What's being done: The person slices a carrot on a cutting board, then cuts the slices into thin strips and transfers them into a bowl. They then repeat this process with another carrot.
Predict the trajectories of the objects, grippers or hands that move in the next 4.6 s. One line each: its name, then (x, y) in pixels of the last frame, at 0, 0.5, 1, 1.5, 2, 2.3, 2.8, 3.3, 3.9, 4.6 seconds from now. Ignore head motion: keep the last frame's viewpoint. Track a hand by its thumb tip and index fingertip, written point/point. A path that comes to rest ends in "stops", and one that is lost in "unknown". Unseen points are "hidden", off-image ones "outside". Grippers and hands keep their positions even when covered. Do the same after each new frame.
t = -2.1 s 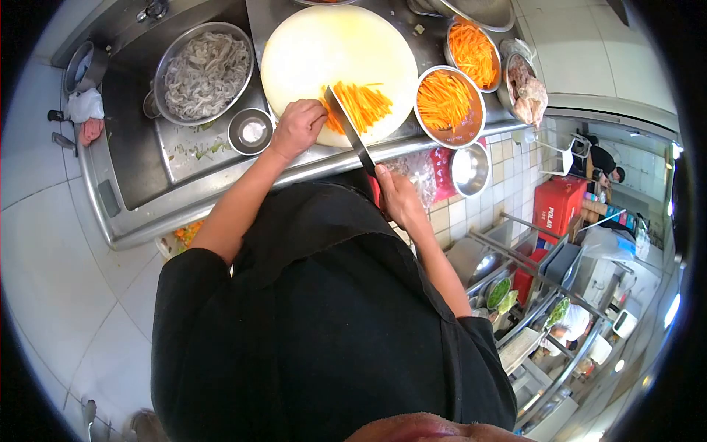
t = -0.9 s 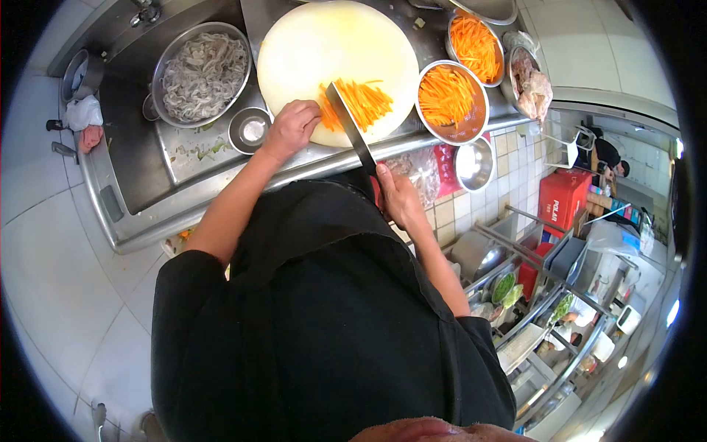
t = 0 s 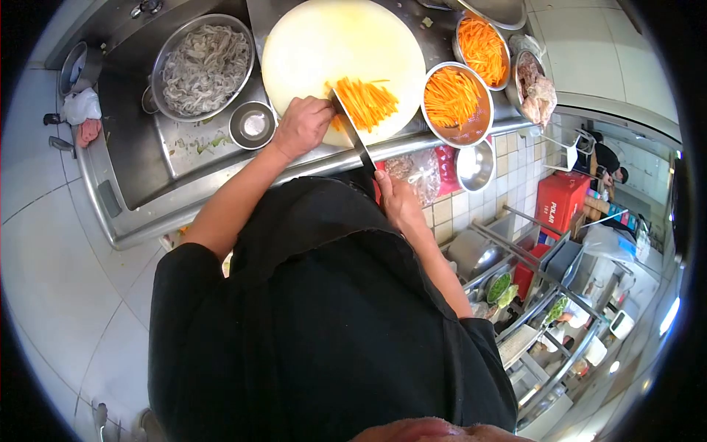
cleaver: (352, 131) (348, 127) (345, 125) (355, 121) (431, 147) (480, 152) (451, 111) (403, 119) (446, 142) (461, 119)
pile of carrot strips: (362, 104) (362, 105) (362, 105) (363, 105) (374, 105) (372, 103) (372, 103) (376, 96) (445, 88) hidden
left hand: (330, 120)/(335, 112) (326, 119)/(326, 115) (328, 118)/(328, 115) (327, 119)/(329, 115) (411, 169)/(428, 133) (466, 155)/(474, 126) (343, 79)/(319, 77) (390, 98)/(342, 80) (439, 95)/(432, 65) (394, 84)/(393, 72)
right hand: (380, 169)/(379, 184) (380, 168)/(381, 191) (376, 165)/(380, 187) (385, 164)/(385, 183) (433, 180)/(451, 162) (474, 181)/(488, 170) (471, 151)/(466, 166) (423, 146)/(423, 151) (450, 162)/(448, 166) (466, 165)/(462, 164)

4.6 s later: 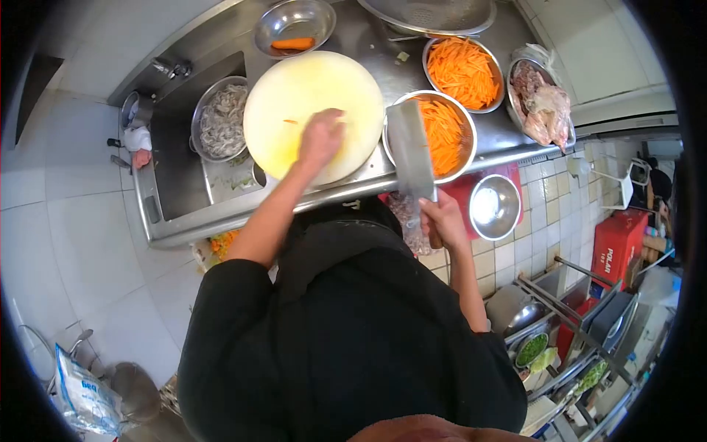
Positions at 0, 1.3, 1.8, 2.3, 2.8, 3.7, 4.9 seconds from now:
cleaver: (410, 149) (423, 144) (364, 141) (365, 136) (341, 154) (368, 139) (500, 201)
peeled carrot: (293, 44) (293, 44) (304, 44) (306, 124) (313, 139) stops
left hand: (341, 125)/(341, 114) (354, 58)/(357, 54) (298, 47)/(299, 35) (294, 130)/(304, 115) (305, 151)/(308, 128) (311, 140)/(309, 129) (396, 157)/(395, 153)
right hand: (420, 199)/(419, 199) (404, 198)/(407, 193) (369, 188)/(380, 186) (372, 176)/(382, 176) (360, 192)/(368, 187) (381, 179)/(393, 182) (477, 223)/(479, 221)

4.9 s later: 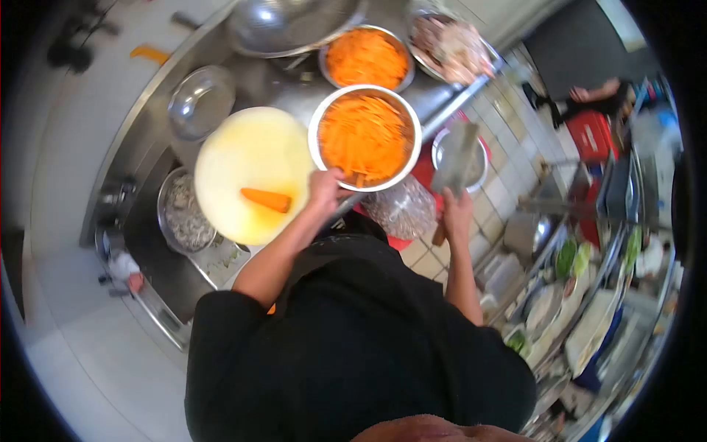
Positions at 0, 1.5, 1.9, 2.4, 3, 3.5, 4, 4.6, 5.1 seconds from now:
cleaver: (456, 158) (452, 238) (455, 213) (434, 169) (300, 188) (282, 197) (284, 200) (283, 202) (266, 198)
steel bowl of carrot strips: (365, 137) (450, 163) stops
steel bowl of carrot strips: (367, 60) (367, 60) (366, 61) (360, 107) (355, 113) stops
left hand: (343, 174)/(341, 170) (443, 167)/(433, 168) (376, 106)/(365, 95) (367, 155)/(364, 147) (274, 215)/(267, 191) (271, 212)/(265, 204) stops
right hand: (445, 189)/(447, 186) (437, 254)/(437, 257) (442, 234)/(442, 236) (428, 201)/(429, 201) (333, 212)/(345, 207) (318, 215)/(328, 209) (320, 216)/(329, 210) (322, 221)/(330, 217) (303, 215)/(311, 213)

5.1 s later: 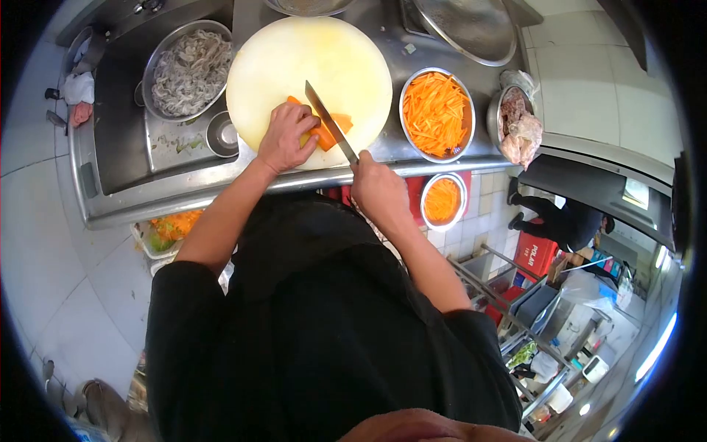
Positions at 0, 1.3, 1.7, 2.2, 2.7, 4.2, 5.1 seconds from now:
cleaver: (329, 122) (328, 125) (319, 116) (330, 139) (327, 129) (324, 136) (320, 126)
left hand: (316, 136)/(317, 124) (315, 137)/(316, 123) (315, 136)/(315, 123) (308, 133)/(313, 119) (306, 133)/(311, 120) (304, 127)/(308, 117) (301, 126)/(305, 118)
right hand: (358, 166)/(364, 170) (348, 172)/(356, 176) (335, 163)/(343, 164) (348, 190)/(357, 192) (345, 179)/(353, 184) (337, 185)/(347, 188) (343, 176)/(347, 173)

